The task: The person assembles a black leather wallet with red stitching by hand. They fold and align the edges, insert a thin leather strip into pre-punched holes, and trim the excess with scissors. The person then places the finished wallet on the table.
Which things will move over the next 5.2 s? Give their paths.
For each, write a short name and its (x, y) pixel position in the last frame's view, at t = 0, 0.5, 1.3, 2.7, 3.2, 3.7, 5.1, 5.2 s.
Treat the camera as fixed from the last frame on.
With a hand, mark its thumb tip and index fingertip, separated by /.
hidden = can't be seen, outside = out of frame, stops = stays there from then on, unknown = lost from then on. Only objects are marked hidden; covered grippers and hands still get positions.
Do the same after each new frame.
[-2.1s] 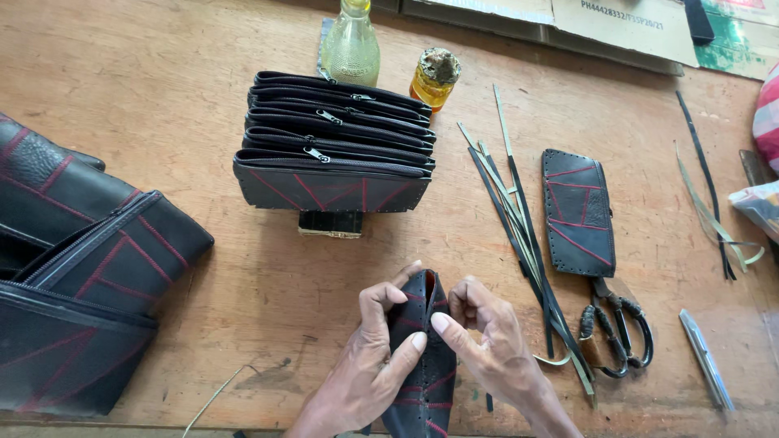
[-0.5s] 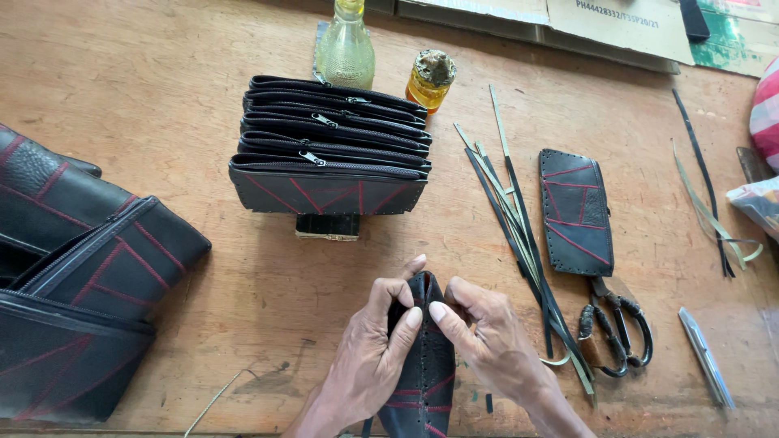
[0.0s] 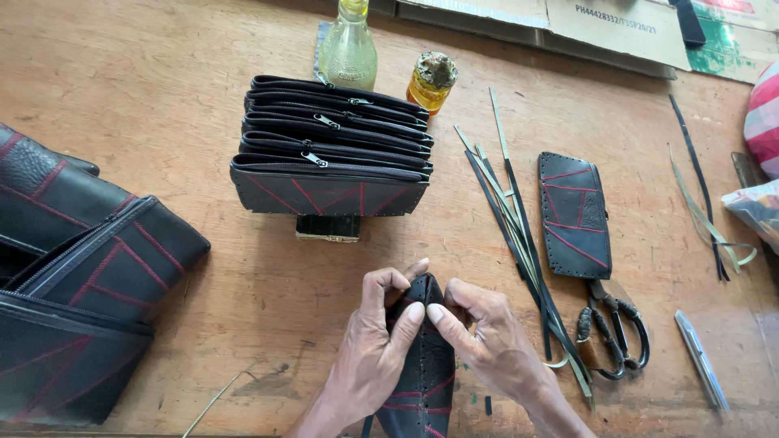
black leather wallet with red stitching: (420, 363) (420, 362) (419, 361) (417, 362) (418, 362) (416, 364) (417, 343) (414, 349)
left hand: (417, 304)/(406, 287) (417, 302)/(402, 285) (420, 288)/(419, 274) (420, 284)/(417, 278) (414, 289)/(425, 271) (401, 303)/(397, 260) (420, 369)/(394, 262) (417, 341)/(403, 255)
right hand: (432, 311)/(463, 323) (431, 300)/(453, 307) (437, 293)/(440, 277) (434, 287)/(436, 278) (440, 283)/(435, 274) (431, 313)/(429, 287) (422, 321)/(435, 261) (424, 328)/(432, 268)

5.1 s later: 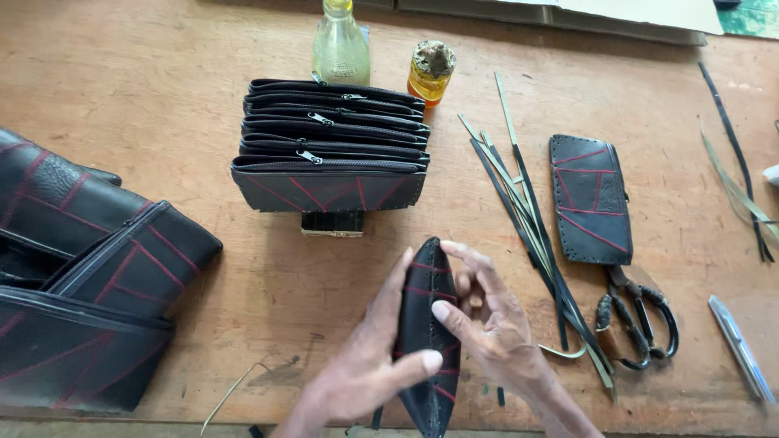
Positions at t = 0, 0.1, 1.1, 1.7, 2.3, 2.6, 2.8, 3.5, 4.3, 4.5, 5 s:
black leather wallet with red stitching: (428, 335) (425, 341) (421, 274) (418, 279) (421, 280) (422, 278) (422, 279) (423, 285) (415, 264) stops
left hand: (432, 361)/(403, 255) (427, 333)/(411, 248) (388, 317)/(381, 284) (396, 343)/(380, 305) (405, 353)/(384, 315) (404, 348)/(381, 320) (407, 351)/(383, 323) (400, 362)/(392, 323) (398, 314)/(417, 258) (399, 306)/(417, 253) (400, 302)/(416, 251)
right hand: (434, 313)/(445, 252) (435, 320)/(441, 259) (415, 338)/(412, 302) (416, 350)/(410, 309) (428, 349)/(421, 317) (425, 345)/(419, 321) (425, 344)/(426, 328) (423, 353)/(415, 327) (425, 303)/(420, 269) (425, 297)/(422, 266) (425, 296)/(423, 271)

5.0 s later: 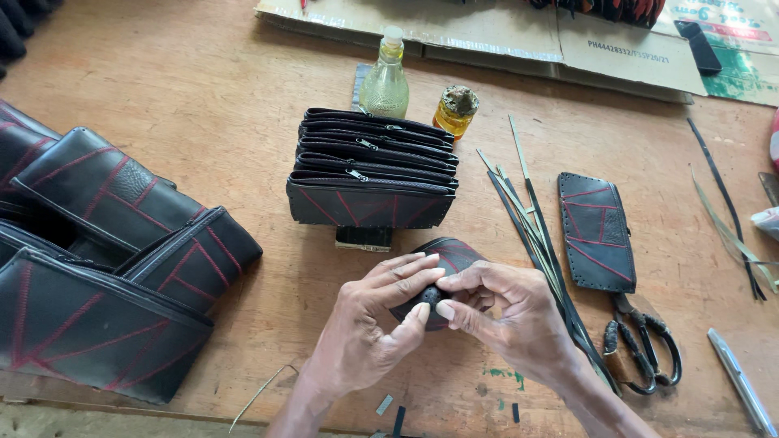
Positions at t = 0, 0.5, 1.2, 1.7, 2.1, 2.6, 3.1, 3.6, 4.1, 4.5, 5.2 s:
black leather wallet with red stitching: (438, 277) (440, 276) (445, 271) (448, 291) (453, 315) (419, 292) (436, 301) (440, 302) (446, 306) stops
left hand: (423, 314)/(439, 267) (421, 303)/(441, 264) (449, 313)/(447, 245) (429, 344)/(437, 292) (440, 403)/(457, 368) (420, 323)/(411, 280) (426, 347)/(411, 300) (444, 366)/(420, 312) (451, 381)/(433, 312) (446, 380)/(434, 313) (447, 372)/(436, 312)
right hand: (444, 312)/(441, 288) (451, 315)/(442, 289) (460, 301)/(449, 279) (458, 340)/(464, 331) (479, 341)/(484, 295) (426, 349)/(441, 283) (438, 367)/(439, 317) (461, 367)/(450, 328) (470, 377)/(460, 336) (469, 379)/(458, 338) (469, 368)/(462, 341)

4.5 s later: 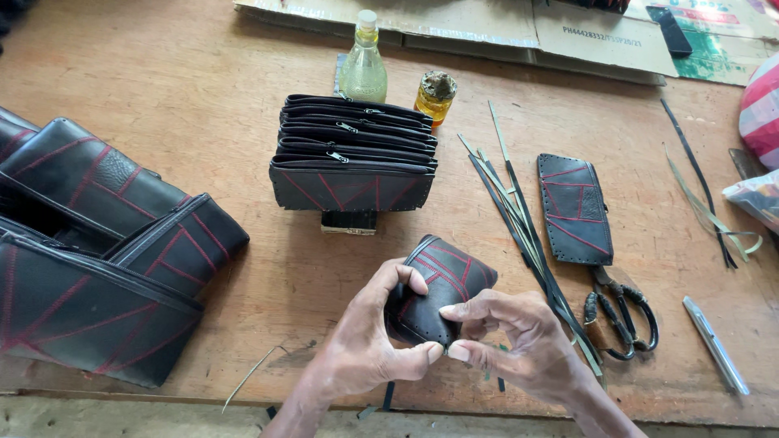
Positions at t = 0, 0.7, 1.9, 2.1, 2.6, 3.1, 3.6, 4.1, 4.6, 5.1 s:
black leather wallet with red stitching: (437, 287) (438, 285) (439, 288) (439, 288) (431, 286) (451, 329) (457, 336) (444, 333) (427, 336) (427, 336)
thin leather lacing strip: hidden hidden hidden hidden hidden hidden hidden (505, 199) (521, 192) (531, 234)
left hand: (433, 353)/(421, 291) (434, 345)/(423, 290) (418, 349)/(414, 292) (425, 350)/(417, 287) (406, 335)/(407, 283) (425, 296)/(407, 236) (464, 281)/(443, 257) (472, 247)/(462, 244) (468, 242)/(503, 193) (515, 199)/(491, 211)
right hand: (457, 354)/(445, 315) (457, 343)/(449, 318) (452, 354)/(443, 320) (449, 348)/(444, 314) (431, 352)/(439, 282) (438, 297)/(438, 274) (479, 276)/(465, 262) (505, 181)/(497, 167) (522, 204)/(530, 197) (542, 243)/(543, 234)

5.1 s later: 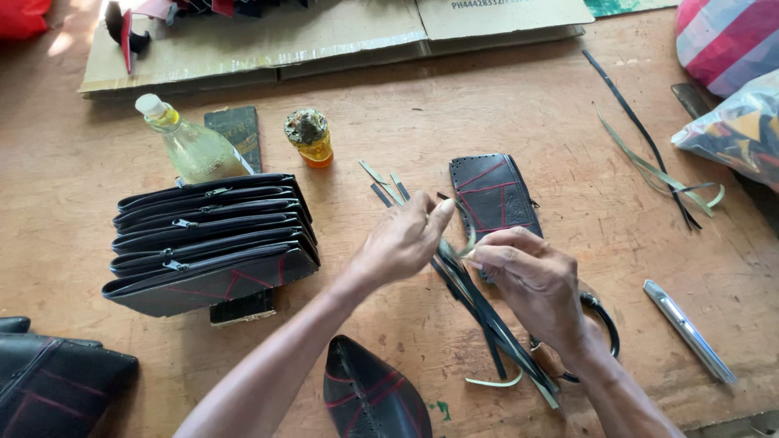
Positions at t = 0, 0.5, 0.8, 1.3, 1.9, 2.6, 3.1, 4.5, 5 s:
black leather wallet with red stitching: (372, 394) (372, 394) (372, 394) (372, 394) (372, 394) (372, 394) (372, 394) (277, 379) (293, 387)
bunch of thin leather strips: (465, 286) (468, 295) (477, 304) (461, 285) (459, 284) (440, 274) stops
thin leather lacing strip: (469, 249) (452, 288) (463, 272) (435, 297) (432, 355) (470, 319) (420, 315) (411, 307) (423, 300)
left hand: (446, 212)/(431, 226) (421, 173)/(427, 174) (429, 181)/(436, 181) (371, 125)/(394, 135) (458, 303)/(445, 296) (446, 312)/(471, 279) (476, 388)/(466, 378) (241, 434)/(237, 374) (246, 433)/(260, 388)
right hand: (476, 263)/(472, 255) outside (534, 432)/(524, 355) (461, 390)/(470, 389) (533, 349)/(539, 295) (511, 380)/(504, 358) (491, 410)/(482, 371) (457, 351)/(435, 336) (509, 362)/(509, 351)

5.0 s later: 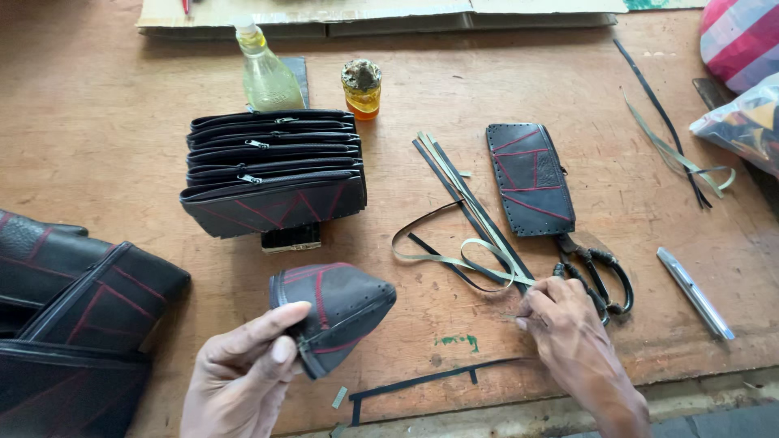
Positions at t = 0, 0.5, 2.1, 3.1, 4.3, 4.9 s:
black leather wallet with red stitching: (331, 314) (364, 290) (363, 295) (377, 294) (406, 294) (413, 290)
thin leather lacing strip: (444, 259) (422, 307) (515, 264) (441, 336) (488, 371) (476, 366)
left hand: (288, 349)/(301, 312) (350, 317)/(347, 269) (339, 321)/(341, 283) (363, 323)/(372, 285) (431, 311)/(428, 283) (438, 306)/(439, 281)
right hand: (522, 319)/(523, 310) (479, 325)/(491, 314) (506, 430)/(506, 437) (421, 315)/(419, 303) (457, 307)/(467, 287) (454, 300)/(466, 283)

